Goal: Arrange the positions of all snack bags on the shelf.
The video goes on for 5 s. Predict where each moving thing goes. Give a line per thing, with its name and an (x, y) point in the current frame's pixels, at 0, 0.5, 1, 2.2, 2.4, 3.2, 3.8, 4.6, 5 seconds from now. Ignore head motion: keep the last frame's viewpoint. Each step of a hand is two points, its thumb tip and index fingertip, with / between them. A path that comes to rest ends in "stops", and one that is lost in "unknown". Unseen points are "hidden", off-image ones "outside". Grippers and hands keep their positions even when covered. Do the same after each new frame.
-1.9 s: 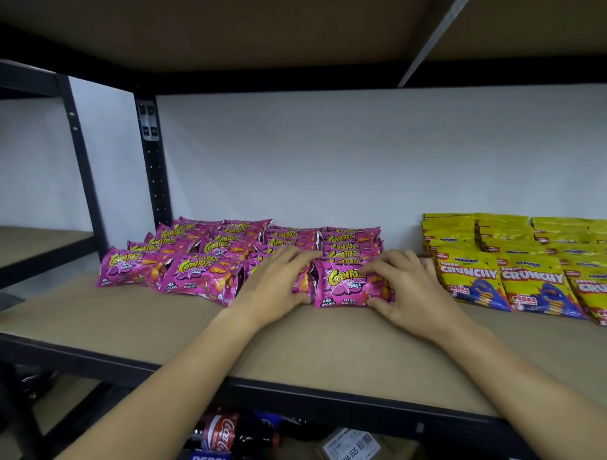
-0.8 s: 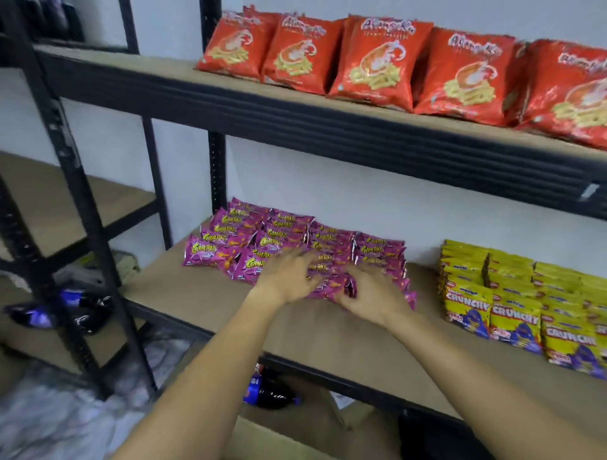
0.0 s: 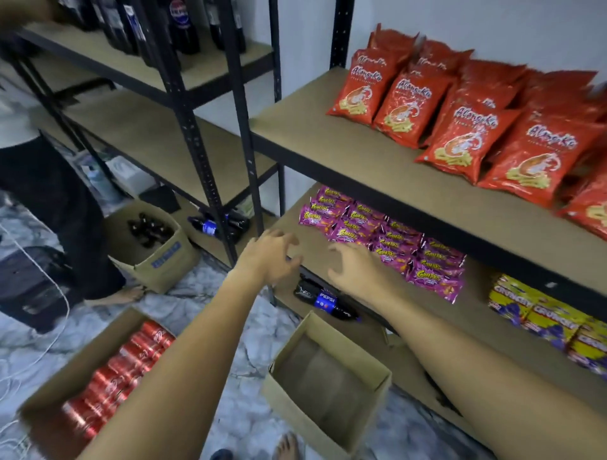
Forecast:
left hand: (300, 254)/(296, 239) (378, 140)/(378, 127) (472, 114)/(477, 91) (377, 89)/(385, 66) (378, 89)/(385, 66) (385, 61)/(390, 49) (395, 45)/(401, 35) (412, 30)/(420, 15) (476, 74)/(500, 55)
right hand: (326, 268)/(329, 243) (406, 153)/(415, 129) (533, 148)/(548, 122) (388, 102)/(419, 70) (387, 103)/(418, 70) (398, 72)/(426, 60) (414, 53)/(436, 44) (449, 31)/(473, 8) (453, 121)/(497, 92)

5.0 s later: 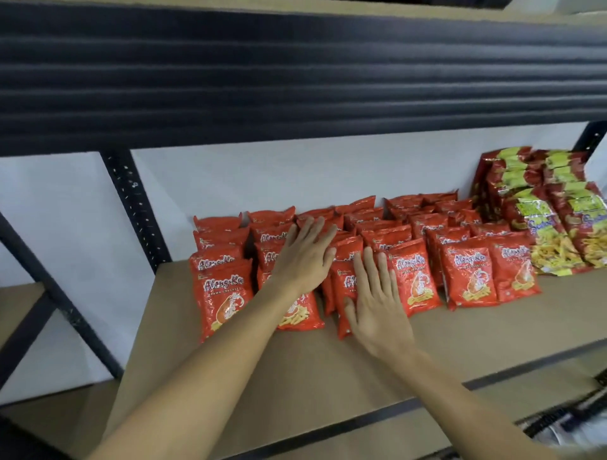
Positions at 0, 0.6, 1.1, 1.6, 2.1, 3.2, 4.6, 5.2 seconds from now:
left hand: (333, 246)/(333, 221) (334, 233)/(334, 213) (338, 224)/(330, 207) (343, 219)/(335, 204) (387, 230)/(379, 212) (381, 219)/(373, 205) (452, 224)/(435, 206) (439, 214)/(418, 198)
right hand: (350, 294)/(361, 255) (337, 282)/(352, 247) (333, 273)/(345, 242) (352, 260)/(367, 229) (398, 281)/(402, 247) (409, 296)/(404, 261) (462, 288)/(461, 260) (456, 282)/(459, 248)

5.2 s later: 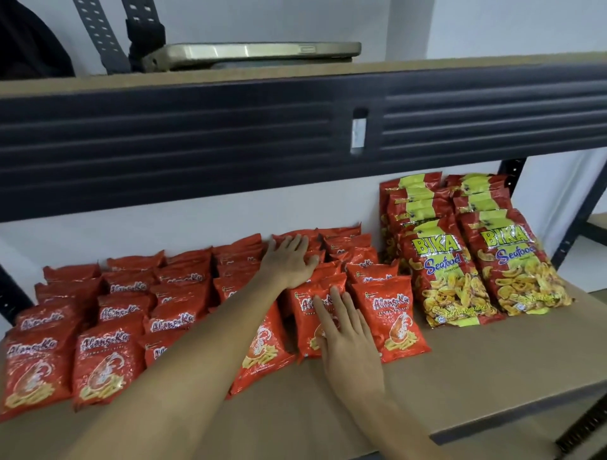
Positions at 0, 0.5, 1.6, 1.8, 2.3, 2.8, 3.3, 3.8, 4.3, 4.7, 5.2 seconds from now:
left hand: (316, 255)/(305, 235) (313, 248)/(307, 231) (363, 265)/(367, 253) (369, 263)/(369, 248) (421, 326)/(391, 284) (399, 337)/(376, 293) (419, 279)/(397, 250) (417, 225)/(408, 226) (411, 213)/(413, 218) (425, 229)/(437, 234) (435, 235)/(405, 217)
right hand: (323, 338)/(322, 298) (322, 337)/(319, 295) (368, 314)/(382, 276) (371, 319)/(389, 271) (367, 239)/(353, 230) (354, 251)/(339, 233) (422, 229)/(416, 206) (446, 298)/(451, 261) (433, 285)/(446, 253) (439, 286)/(449, 254) (471, 281)/(479, 246)

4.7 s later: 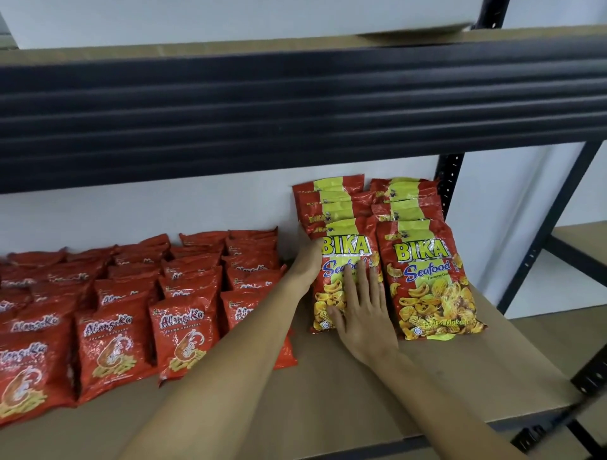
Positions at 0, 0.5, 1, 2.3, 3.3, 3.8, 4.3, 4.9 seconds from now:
left hand: (326, 238)/(339, 244) (327, 247)/(302, 225) (407, 284)/(397, 245) (443, 293)/(421, 249) (327, 435)/(322, 383) outside outside outside/(293, 424)
right hand: (331, 302)/(351, 267) (350, 301)/(368, 262) (452, 264)/(473, 245) (439, 233)/(442, 227) (401, 434)/(397, 389) outside outside (334, 455)/(336, 423)

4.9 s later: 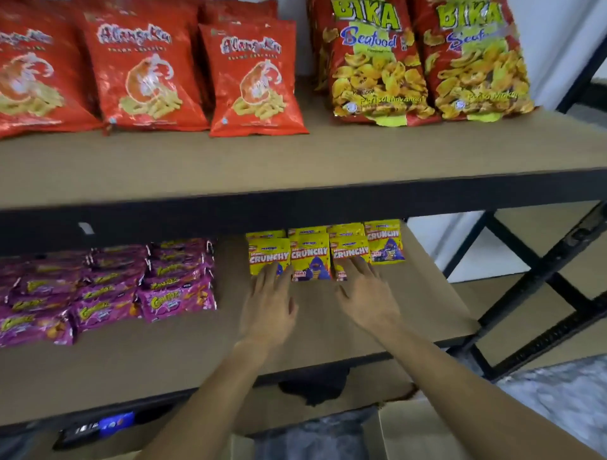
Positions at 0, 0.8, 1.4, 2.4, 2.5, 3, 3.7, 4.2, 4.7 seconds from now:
left hand: (294, 294)/(289, 259) (318, 267)/(313, 241) (320, 267)/(315, 242) (335, 273)/(328, 242) (351, 270)/(350, 243) (364, 264)/(358, 239) (379, 227)/(375, 206) (373, 228)/(371, 206) (273, 251)/(262, 230)
right hand: (335, 286)/(337, 259) (340, 269)/(341, 243) (342, 258)/(344, 237) (382, 254)/(382, 237) (381, 255)/(381, 238) (391, 251)/(389, 236) (388, 253)/(387, 236) (392, 252)/(391, 235) (318, 251)/(316, 228)

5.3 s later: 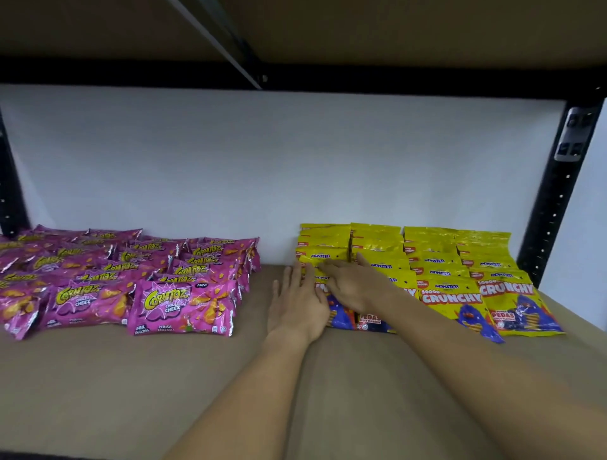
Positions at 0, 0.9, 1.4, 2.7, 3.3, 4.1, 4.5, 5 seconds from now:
pink Corntoz snack bag: (183, 307) (183, 307) (183, 307) (196, 312) (200, 312) (193, 312) stops
left hand: (317, 283)/(307, 259) (314, 280)/(303, 254) (217, 253)/(214, 218) (166, 306)/(160, 259) (214, 298)/(212, 257) (99, 284)/(69, 261) (103, 280)/(85, 254) (95, 274)/(88, 250)
right hand: (327, 277)/(318, 261) (327, 247)/(321, 228) (278, 256)/(273, 234) (208, 257)/(215, 252) (240, 240)/(217, 255) (157, 244)/(157, 228) (144, 255)/(141, 246) (139, 253)/(142, 245)

